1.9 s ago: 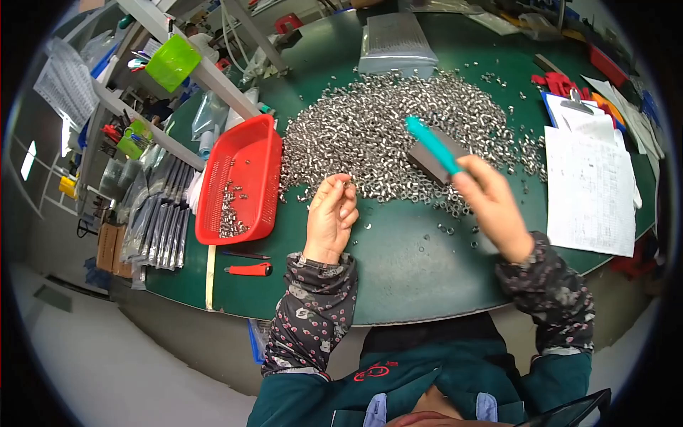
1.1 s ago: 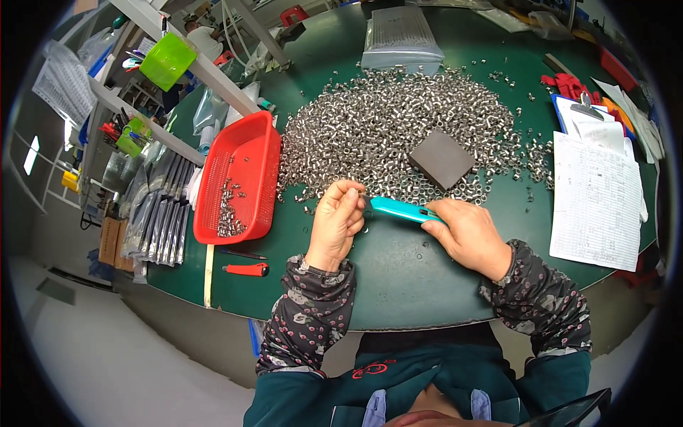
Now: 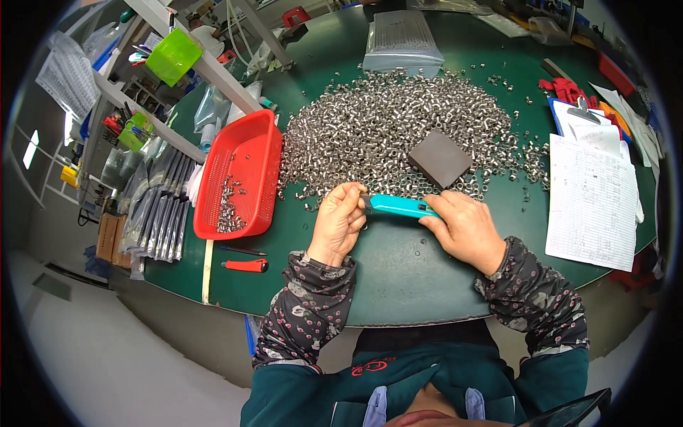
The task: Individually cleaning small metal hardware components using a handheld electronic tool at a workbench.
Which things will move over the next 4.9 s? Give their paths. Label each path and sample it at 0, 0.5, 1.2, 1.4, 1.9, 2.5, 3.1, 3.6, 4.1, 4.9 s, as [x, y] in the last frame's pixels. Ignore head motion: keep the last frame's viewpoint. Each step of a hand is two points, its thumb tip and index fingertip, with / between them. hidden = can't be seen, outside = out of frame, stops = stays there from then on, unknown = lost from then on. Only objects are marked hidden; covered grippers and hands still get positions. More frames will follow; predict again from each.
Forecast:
small metal ring: [362, 194] [362, 194] [362, 194] [362, 194] [362, 195] [362, 195] [360, 197] [361, 203] [361, 213] [373, 223]
left hand: [352, 188]/[360, 188] [350, 187]/[359, 189] [353, 186]/[360, 193] [350, 185]/[361, 191] [350, 185]/[361, 193] [353, 184]/[361, 196] [349, 183]/[360, 200] [352, 187]/[359, 205] [363, 196]/[356, 217] [378, 211]/[363, 227]

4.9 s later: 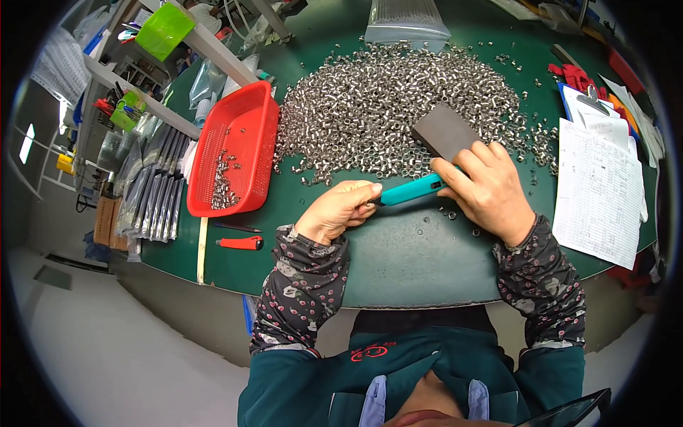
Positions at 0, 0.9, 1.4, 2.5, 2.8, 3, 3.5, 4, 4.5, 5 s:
teal utility knife: [418, 188] [419, 181] [417, 183] [417, 190] [413, 203] [415, 185] [454, 130] [441, 150] [431, 175] [422, 183]
small metal ring: [372, 200] [365, 170] [367, 172] [350, 161] [343, 165] [330, 172] hidden hidden hidden hidden
small metal ring: hidden hidden hidden hidden hidden hidden [446, 215] [370, 156] [362, 157] [368, 162]
left hand: [378, 187]/[362, 204] [354, 166]/[359, 162] [357, 167]/[361, 165] [336, 156]/[351, 162] [329, 154]/[347, 165] [322, 158]/[329, 166] [446, 223]/[442, 210] [363, 156]/[369, 159] [355, 154]/[364, 152] [356, 157]/[365, 158]
right hand: [449, 195]/[444, 167] [436, 196]/[440, 180] [437, 196]/[439, 179] [443, 199]/[443, 178] [441, 211]/[441, 190] [444, 196]/[447, 177] [469, 151]/[477, 132] [459, 167]/[466, 149] [448, 189]/[454, 170] [439, 196]/[443, 179]

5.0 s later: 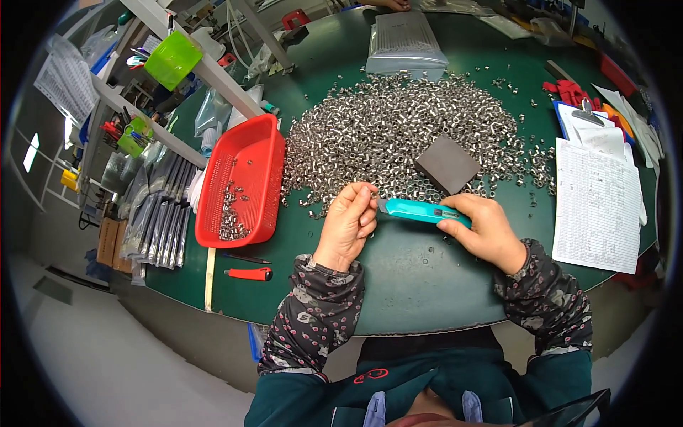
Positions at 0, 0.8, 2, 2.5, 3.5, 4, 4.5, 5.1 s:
teal utility knife: [427, 212] [427, 211] [430, 206] [430, 206] [428, 207] [429, 216] [426, 239] [425, 223]
right hand: [443, 225]/[446, 207] [447, 225]/[450, 205] [457, 216]/[461, 196] [445, 219]/[450, 205] [446, 219]/[452, 202] [450, 224]/[456, 205] [447, 245]/[451, 226] [447, 231]/[452, 214]

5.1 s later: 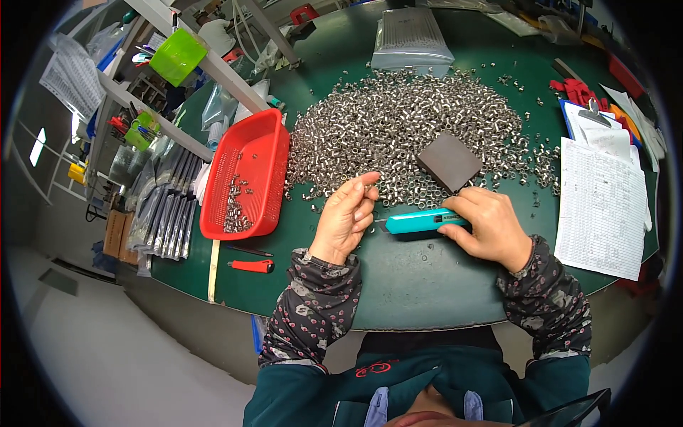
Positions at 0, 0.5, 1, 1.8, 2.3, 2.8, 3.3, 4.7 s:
teal utility knife: [425, 221] [432, 210] [455, 162] [440, 190] [430, 204] stops
small metal ring: [478, 258] [478, 258] [478, 258] [378, 186] [381, 189] stops
left hand: [359, 183]/[373, 180] [351, 181]/[365, 186] [457, 263]/[455, 246] [368, 186]/[378, 184] [368, 184]/[379, 181] [369, 185]/[380, 184] [369, 184]/[382, 187] [370, 182]/[377, 193]
right hand: [447, 230]/[452, 212] [450, 221]/[456, 203] [466, 181]/[472, 167] [454, 205]/[460, 189] [446, 216]/[452, 204] [446, 217]/[451, 205] [447, 216]/[452, 201] [449, 217]/[456, 199]

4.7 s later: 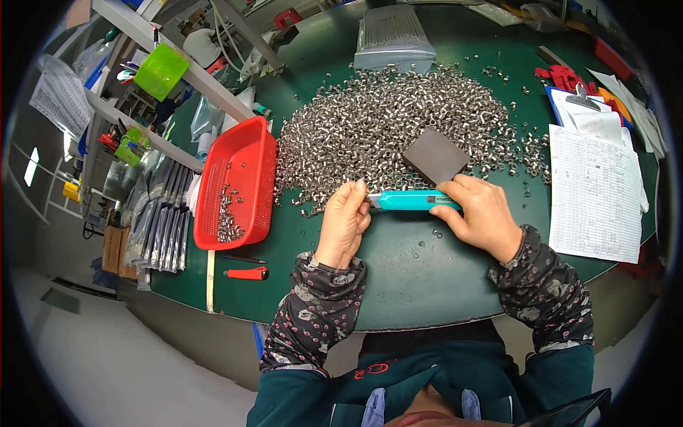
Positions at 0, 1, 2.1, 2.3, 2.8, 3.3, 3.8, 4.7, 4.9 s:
teal utility knife: [419, 200] [421, 200] [423, 198] [423, 198] [422, 201] [423, 197] [414, 216] [419, 203] [419, 203]
left hand: [358, 182]/[365, 193] [371, 192]/[368, 207] [356, 183]/[363, 179] [357, 185]/[364, 182] [361, 188]/[368, 186] [361, 186]/[370, 188] [348, 181]/[357, 180] [349, 180]/[363, 191] [354, 181]/[367, 195]

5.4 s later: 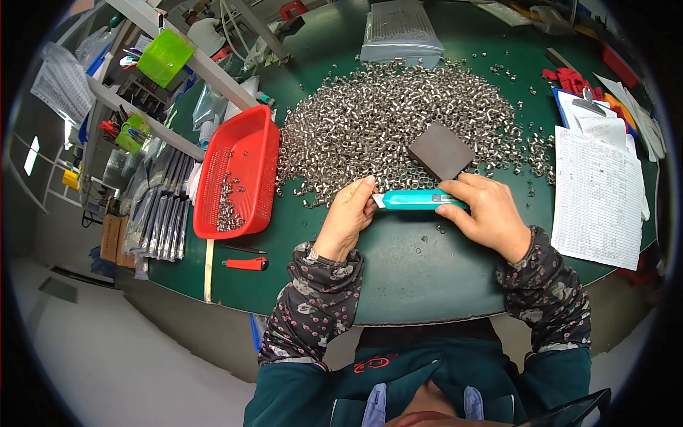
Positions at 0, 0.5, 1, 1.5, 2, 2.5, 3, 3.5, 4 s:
teal utility knife: [425, 200] [426, 195] [421, 206] [418, 219] [427, 195] [437, 174] [435, 176] [438, 175] [453, 143]
small metal ring: [372, 190] [369, 185] [357, 186] [358, 179] [371, 180] [368, 181] [367, 175] [364, 180] hidden
left hand: [368, 177]/[375, 197] [363, 174]/[364, 200] [357, 172]/[353, 201] [348, 169]/[361, 185] [360, 176]/[369, 175] [357, 177]/[370, 180] [358, 174]/[370, 167] [351, 174]/[363, 176] [456, 235]/[456, 219]
right hand: [443, 211]/[445, 191] [445, 207]/[448, 188] [446, 210]/[451, 190] [442, 227]/[444, 208] [442, 207]/[450, 194] [449, 192]/[458, 178] [451, 191]/[459, 177] [454, 189]/[462, 175] [463, 162]/[472, 150]

